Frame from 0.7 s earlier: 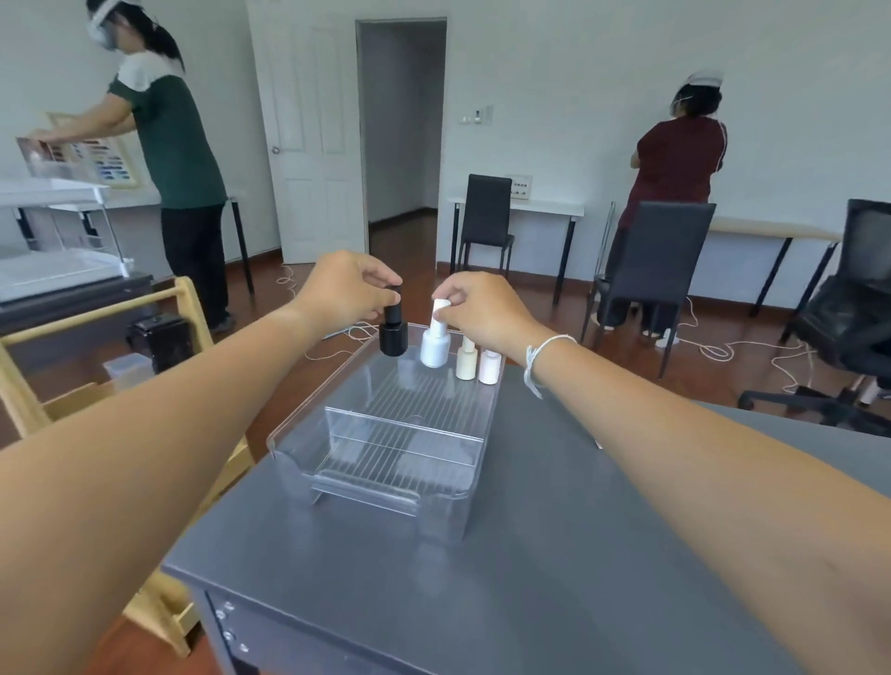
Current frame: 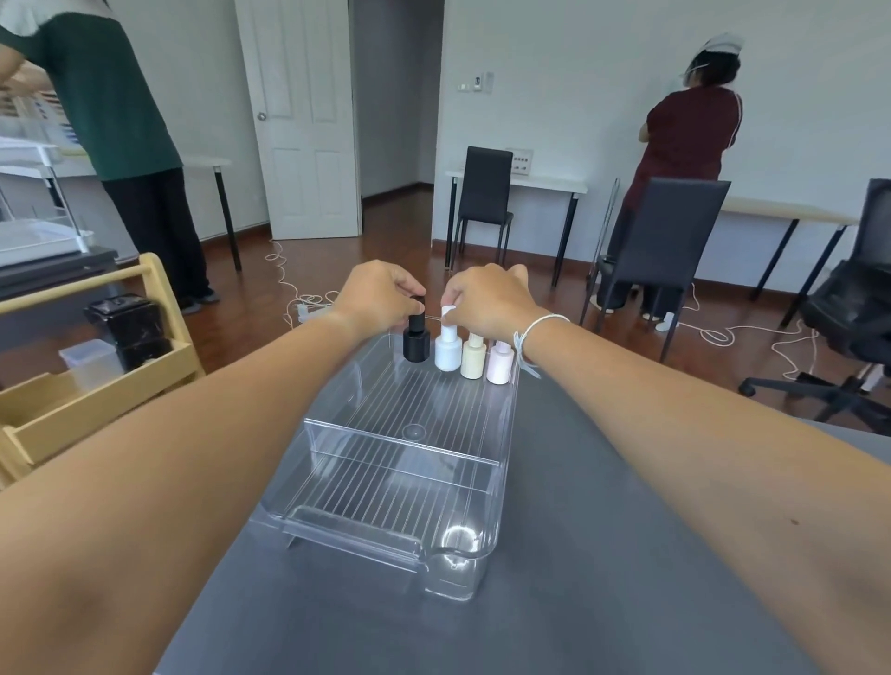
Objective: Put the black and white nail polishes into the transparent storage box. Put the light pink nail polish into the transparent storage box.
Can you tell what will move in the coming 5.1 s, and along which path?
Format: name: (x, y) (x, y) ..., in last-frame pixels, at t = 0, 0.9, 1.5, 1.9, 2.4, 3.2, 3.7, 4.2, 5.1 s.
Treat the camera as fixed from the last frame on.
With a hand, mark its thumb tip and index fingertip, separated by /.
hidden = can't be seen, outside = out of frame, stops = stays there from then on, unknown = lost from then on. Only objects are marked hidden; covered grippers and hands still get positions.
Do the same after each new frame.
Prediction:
light pink square nail polish bottle: hidden hidden (644, 442) (644, 442) (644, 442) (644, 403) (468, 325) (391, 350) (401, 345)
left hand: (420, 307)/(423, 297) (430, 313)/(434, 300) (441, 293)/(446, 279) (589, 326)/(599, 312) (686, 403)/(681, 361) (649, 365)/(662, 348) (470, 275)/(464, 252) (394, 316)/(394, 297) (395, 313)/(408, 298)
right hand: (443, 310)/(442, 309) (461, 306)/(452, 310) (472, 287)/(470, 273) (694, 321)/(683, 306) (693, 479)/(692, 448) (691, 476)/(692, 445) (505, 433)/(492, 385) (488, 449)/(476, 438) (489, 447)/(480, 439)

